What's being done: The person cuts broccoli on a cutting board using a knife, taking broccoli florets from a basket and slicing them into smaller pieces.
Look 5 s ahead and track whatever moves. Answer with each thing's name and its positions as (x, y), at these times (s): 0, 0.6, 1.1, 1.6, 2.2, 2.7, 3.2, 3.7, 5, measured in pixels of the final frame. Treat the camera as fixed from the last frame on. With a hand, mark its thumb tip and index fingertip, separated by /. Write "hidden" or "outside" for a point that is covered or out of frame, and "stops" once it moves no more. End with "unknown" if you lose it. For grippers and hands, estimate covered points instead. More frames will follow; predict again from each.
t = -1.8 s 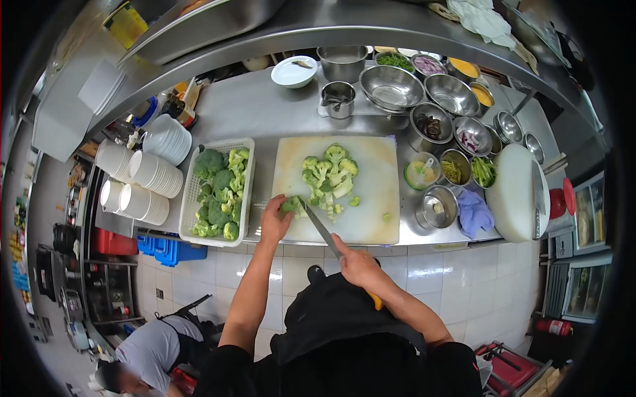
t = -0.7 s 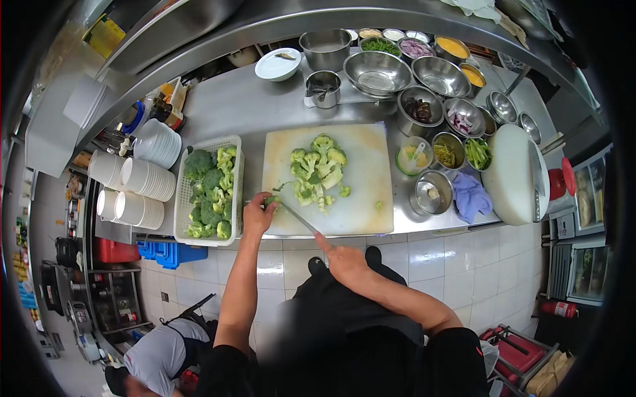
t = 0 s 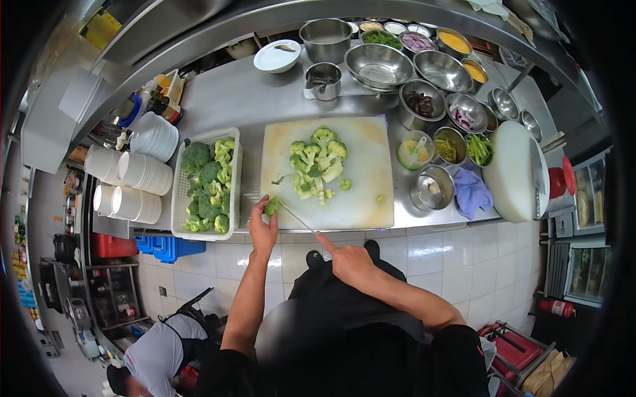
kitchen knife with orange handle: (315, 233) (313, 237) (318, 228) (321, 222) (307, 236) (338, 230) (321, 234) (316, 239) (327, 226)
broccoli floret: (271, 205) (268, 203) (267, 204) (282, 206) (288, 166) hidden hidden hidden hidden
small broccoli piece: hidden hidden hidden hidden hidden (280, 196) (279, 207) (305, 179) hidden
left hand: (275, 214)/(267, 201) (277, 208)/(265, 201) (273, 206)/(263, 196) (282, 208)/(276, 197) (294, 175)/(286, 157) (284, 201)/(277, 189) (277, 212)/(272, 199) (307, 185)/(299, 170) (277, 208)/(278, 202)
right hand: (338, 258)/(322, 232) (334, 261)/(319, 235) (337, 255)/(322, 230) (339, 248)/(324, 224) (318, 244)/(306, 222) (351, 243)/(342, 222) (341, 258)/(328, 234) (330, 247)/(318, 227) (348, 252)/(334, 226)

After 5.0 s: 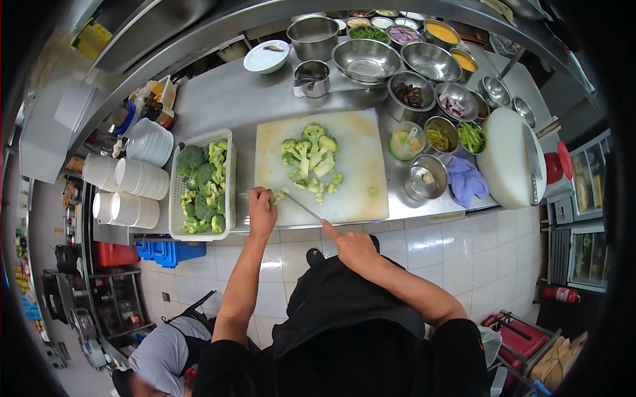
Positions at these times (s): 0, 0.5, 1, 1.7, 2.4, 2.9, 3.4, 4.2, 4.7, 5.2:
kitchen knife with orange handle: (321, 220) (320, 226) (315, 215) (308, 224) (325, 221) (332, 222) (314, 226) (319, 229) (320, 224) (317, 222)
small broccoli floret: hidden hidden hidden hidden hidden (270, 173) (269, 197) (277, 196) stops
left hand: (271, 205)/(272, 199) (280, 214)/(273, 210) (280, 215)/(273, 213) (278, 217)/(271, 216) (276, 165)/(270, 143) (273, 175)/(264, 171) (269, 193)/(262, 194) (272, 181)/(267, 199) stops
right hand: (344, 245)/(328, 220) (344, 250)/(325, 226) (340, 232)/(321, 212) (326, 246)/(311, 221) (337, 235)/(325, 215) (349, 247)/(339, 222) (338, 253)/(321, 227) (343, 257)/(329, 231) (342, 253)/(327, 227) (341, 249)/(327, 222)

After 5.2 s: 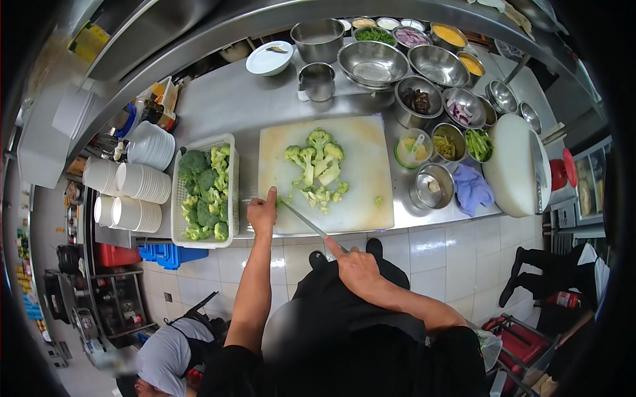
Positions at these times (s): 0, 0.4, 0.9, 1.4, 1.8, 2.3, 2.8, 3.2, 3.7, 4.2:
kitchen knife with orange handle: (322, 233) (328, 229) (327, 240) (324, 242) (343, 236) (328, 241) (331, 248) (322, 242) (325, 216) (323, 238)
small broccoli floret: (281, 201) (277, 210) (261, 211) hidden hidden hidden hidden hidden hidden hidden
leafy broccoli floret: (294, 154) (294, 154) (294, 154) (294, 154) (297, 156) (275, 205) (266, 204) (267, 205) (278, 202) (269, 205)
left hand: (274, 189)/(268, 207) (278, 204)/(270, 215) (255, 212)/(257, 201) (223, 194)/(228, 188) (290, 163)/(292, 144) (276, 209)/(269, 203) (269, 208)/(261, 195) (264, 207)/(262, 198) (273, 204)/(270, 191) (271, 214)/(263, 209)
right hand: (346, 261)/(332, 233) (347, 254)/(336, 229) (344, 255)/(329, 234) (342, 254)/(328, 233) (355, 248)/(346, 226) (346, 259)/(332, 236) (348, 262)/(336, 241) (346, 267)/(331, 244) (345, 244)/(334, 220) (345, 262)/(332, 241)

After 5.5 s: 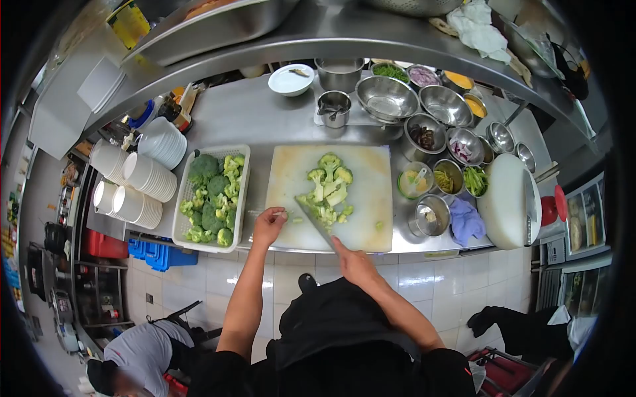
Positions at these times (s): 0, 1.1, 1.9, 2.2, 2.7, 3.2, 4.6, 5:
kitchen knife with orange handle: (329, 239) (329, 255) (326, 254) (328, 253) (340, 245) (319, 254) (347, 257) (330, 249)
leafy broccoli floret: (281, 214) (284, 225) (279, 216) (281, 219) (264, 218) (268, 216) hidden hidden
broccoli floret: hidden hidden (316, 176) (316, 176) (316, 176) (316, 176) (319, 177) (274, 206)
left hand: (286, 214)/(283, 207) (282, 230)/(282, 221) (274, 220)/(278, 209) (278, 219)/(282, 210) (263, 222)/(265, 206) (264, 218)/(270, 206) (313, 181)/(312, 167) (278, 210)/(270, 197)
right hand: (342, 262)/(335, 237) (345, 275)/(336, 252) (348, 277)/(335, 256) (353, 279)/(338, 259) (356, 271)/(347, 249) (344, 277)/(328, 257) (358, 265)/(351, 246) (347, 273)/(338, 249)

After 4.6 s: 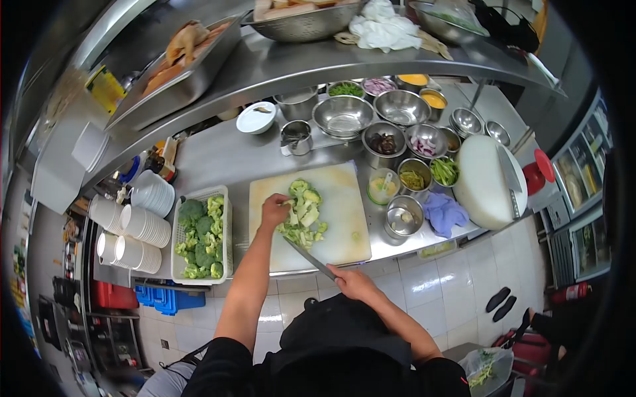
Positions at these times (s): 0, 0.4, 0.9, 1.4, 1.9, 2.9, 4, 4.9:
kitchen knife with orange handle: (326, 270) (306, 264) (308, 264) (313, 274) (318, 277) (319, 272) (302, 268) (303, 273)
broccoli floret: (289, 202) (250, 235) (259, 248) (269, 256) hidden hidden hidden hidden
left hand: (288, 208)/(285, 194) (258, 238)/(250, 228) (267, 250)/(258, 244) (281, 266)/(272, 262) (211, 244)/(194, 237) (262, 249)/(260, 239) (269, 259)/(266, 250) (255, 247)/(249, 238)
right hand: (338, 276)/(328, 259) (326, 285)/(313, 264) (332, 284)/(315, 263) (334, 292)/(320, 271) (336, 288)/(322, 271) (338, 292)/(325, 271) (323, 290)/(309, 268) (324, 291)/(307, 271)

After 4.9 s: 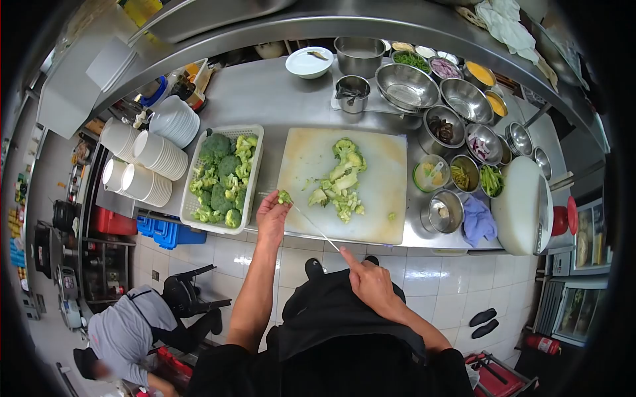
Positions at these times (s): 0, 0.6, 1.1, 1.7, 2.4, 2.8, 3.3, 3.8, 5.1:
kitchen knife with orange handle: (336, 247) (339, 227) (322, 234) (356, 243) (342, 246) (329, 247) (338, 246) (333, 248) (335, 228)
long-stemmed broccoli floret: hidden hidden (343, 163) (296, 197) (285, 204) (287, 208) (284, 205) hidden hidden
large broccoli floret: (345, 149) (345, 149) (345, 149) (345, 149) (345, 149) (345, 149) (345, 149) (345, 149) (288, 180)
left hand: (284, 203)/(279, 192) (275, 203)/(276, 192) (346, 171)/(344, 156) (297, 204)/(285, 192) (287, 210)/(281, 200) (285, 216)/(284, 211) (281, 212)/(279, 206) (265, 166)/(251, 149) (294, 187)/(281, 170)
right hand: (353, 272)/(343, 247) (351, 255)/(343, 231) (334, 242)/(327, 223) (367, 263)/(361, 242) (354, 265)/(347, 243) (347, 274)/(339, 249) (352, 267)/(344, 244) (344, 258)/(336, 237) (348, 261)/(339, 230)

